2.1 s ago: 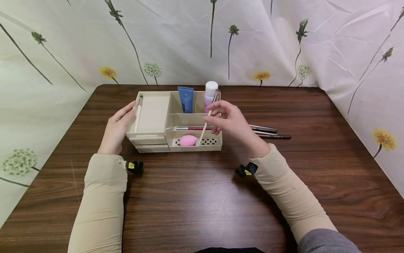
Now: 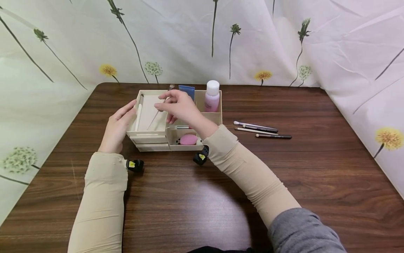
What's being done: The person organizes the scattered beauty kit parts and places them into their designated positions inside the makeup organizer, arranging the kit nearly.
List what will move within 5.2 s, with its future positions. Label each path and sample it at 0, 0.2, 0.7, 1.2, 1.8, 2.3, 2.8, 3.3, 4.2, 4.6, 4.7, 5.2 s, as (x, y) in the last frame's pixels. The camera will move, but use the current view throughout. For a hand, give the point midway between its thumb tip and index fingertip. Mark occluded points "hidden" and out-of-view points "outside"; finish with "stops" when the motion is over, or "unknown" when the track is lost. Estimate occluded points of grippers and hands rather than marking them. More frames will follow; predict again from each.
right hand: (149, 102) (147, 103) (146, 104) (146, 104) (146, 102) (152, 104) (165, 107) (184, 104) (208, 104) (221, 99) (224, 98) (236, 98)

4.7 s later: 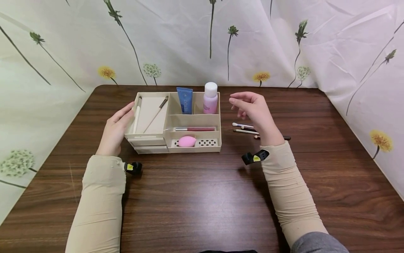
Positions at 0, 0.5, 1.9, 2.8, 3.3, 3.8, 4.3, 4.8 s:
lavender-white makeup brush: (251, 126) (251, 126) (251, 126) (253, 127) (254, 127) (253, 123) (252, 119) (250, 111)
right hand: (222, 99) (234, 99) (241, 120) (241, 127) (242, 127) (240, 123) (238, 115) (239, 105)

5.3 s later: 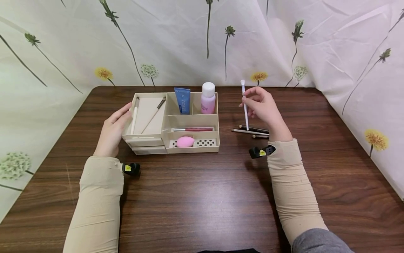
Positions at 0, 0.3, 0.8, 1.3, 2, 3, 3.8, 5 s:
lavender-white makeup brush: (245, 105) (241, 103) (236, 101) (225, 103) (202, 110) (165, 110) (148, 109) (150, 115)
right hand: (234, 98) (231, 96) (226, 93) (217, 96) (194, 102) (154, 103) (138, 103) (137, 103)

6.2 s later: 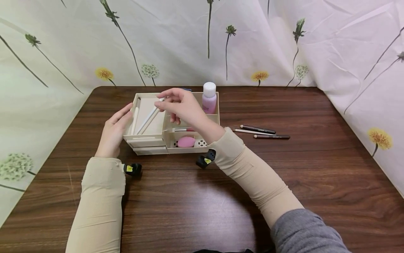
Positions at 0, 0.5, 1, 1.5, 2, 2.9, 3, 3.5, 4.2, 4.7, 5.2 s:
right hand: (148, 101) (161, 105) (176, 110) (195, 114) (212, 116) (230, 114) (231, 114) (237, 120) (244, 125) (247, 129) (247, 131)

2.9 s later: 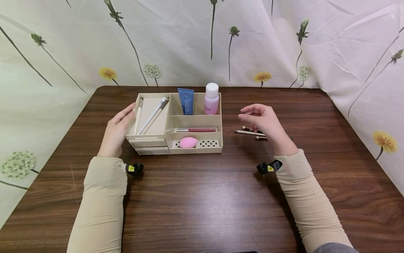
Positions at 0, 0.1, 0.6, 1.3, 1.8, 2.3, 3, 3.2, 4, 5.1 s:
thick black makeup brush: (259, 131) (259, 131) (259, 131) (259, 131) (260, 131) (260, 131) (260, 131) (260, 130) (260, 123) (254, 116)
right hand: (232, 114) (233, 115) (239, 121) (246, 126) (249, 130) (249, 132) (248, 132) (248, 130) (246, 122) (244, 109)

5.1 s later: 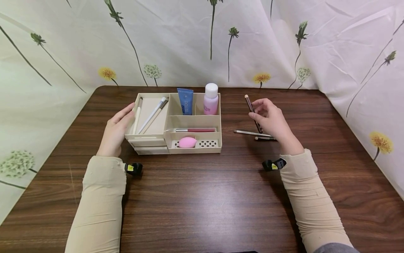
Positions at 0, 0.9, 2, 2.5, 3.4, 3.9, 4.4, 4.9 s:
thick black makeup brush: (254, 114) (246, 113) (230, 118) (217, 121) (183, 114) (169, 108) (155, 107) (147, 107)
right hand: (243, 109) (235, 107) (222, 112) (209, 115) (175, 107) (161, 102) (146, 100) (137, 101)

